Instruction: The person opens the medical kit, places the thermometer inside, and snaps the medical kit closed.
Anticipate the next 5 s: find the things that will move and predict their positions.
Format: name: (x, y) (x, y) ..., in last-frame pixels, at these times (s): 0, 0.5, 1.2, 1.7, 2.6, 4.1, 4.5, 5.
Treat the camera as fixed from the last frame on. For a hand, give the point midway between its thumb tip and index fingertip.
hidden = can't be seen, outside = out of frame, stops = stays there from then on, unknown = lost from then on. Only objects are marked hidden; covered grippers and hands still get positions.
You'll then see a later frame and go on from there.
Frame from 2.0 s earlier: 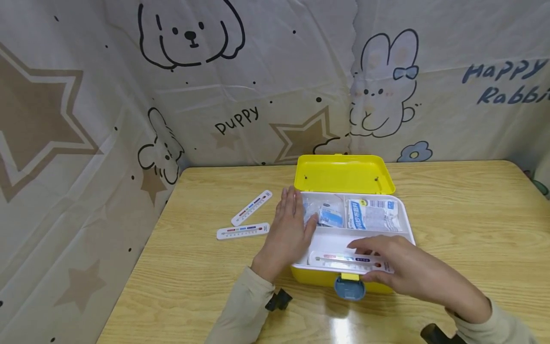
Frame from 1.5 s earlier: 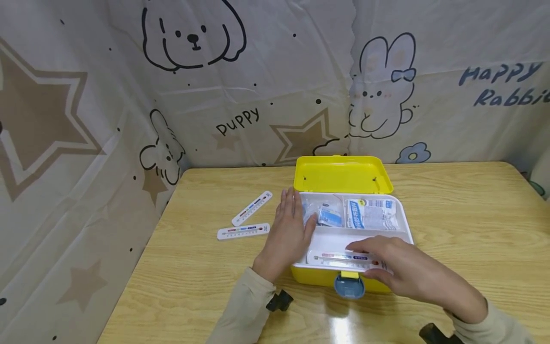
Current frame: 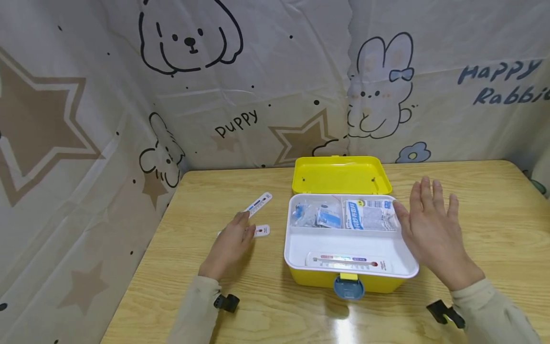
white flat thermometer: (249, 231) (245, 231) (245, 232) (245, 233) (244, 234) (275, 264) (279, 268) (274, 272)
left hand: (252, 217) (240, 227) (244, 232) (242, 233) (241, 232) (264, 244) (273, 255) (270, 255)

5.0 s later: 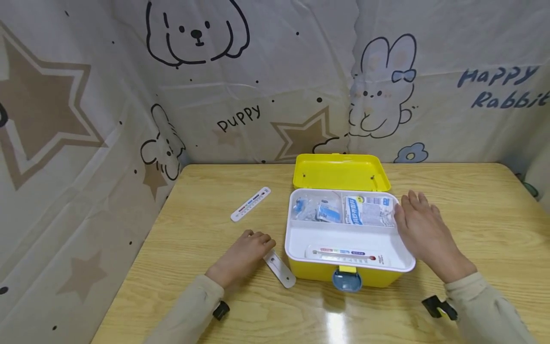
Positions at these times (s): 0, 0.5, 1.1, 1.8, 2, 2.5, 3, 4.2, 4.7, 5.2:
white flat thermometer: (275, 264) (268, 264) (256, 241) (260, 206) (272, 206) (309, 217) (339, 236) (346, 243) stops
left hand: (269, 249) (259, 252) (251, 242) (258, 208) (269, 205) (306, 217) (335, 236) (348, 240) (301, 202) (252, 193)

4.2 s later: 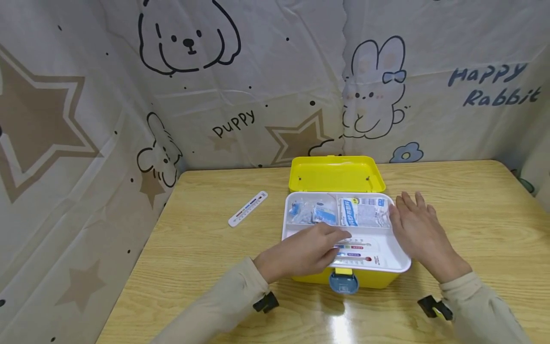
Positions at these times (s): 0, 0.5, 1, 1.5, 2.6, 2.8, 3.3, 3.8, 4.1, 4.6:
white flat thermometer: (247, 208) (247, 208) (249, 207) (248, 207) (249, 208) (250, 207) (250, 204) (262, 196) (269, 192) (296, 202)
left hand: (343, 242) (296, 205) (249, 197) (242, 207) (242, 212) (242, 211) (243, 207) (253, 199) (258, 196) (279, 203)

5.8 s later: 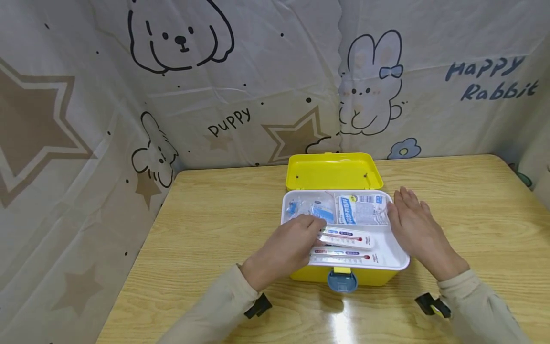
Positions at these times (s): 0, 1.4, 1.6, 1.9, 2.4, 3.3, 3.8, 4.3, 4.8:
yellow medical kit with hinged lid: (341, 220) (341, 220) (341, 220) (341, 220) (341, 220) (340, 221) (340, 221) (338, 217) (336, 209)
left hand: (321, 234) (328, 238) (327, 238) (326, 236) (314, 223) (284, 182) (288, 180) (285, 180) (279, 177)

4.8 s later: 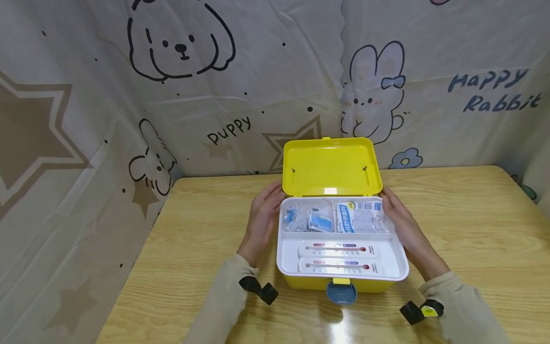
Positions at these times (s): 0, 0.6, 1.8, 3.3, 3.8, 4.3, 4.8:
right hand: (381, 189) (381, 184) (383, 180) (390, 175) stops

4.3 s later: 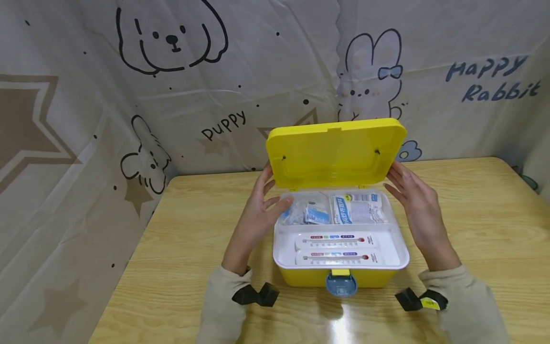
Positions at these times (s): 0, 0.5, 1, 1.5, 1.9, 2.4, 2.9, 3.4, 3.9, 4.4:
yellow medical kit with hinged lid: (339, 208) (338, 210) (339, 213) (339, 218) (339, 224) (340, 228) stops
left hand: (282, 178) (282, 180) (281, 177) (261, 177) (263, 182) (266, 187) (267, 191) (268, 205) (275, 215) (278, 221)
right hand: (392, 166) (392, 167) (398, 169) (403, 172) (402, 179) (400, 186) (402, 190) (400, 201) (398, 207) (396, 211)

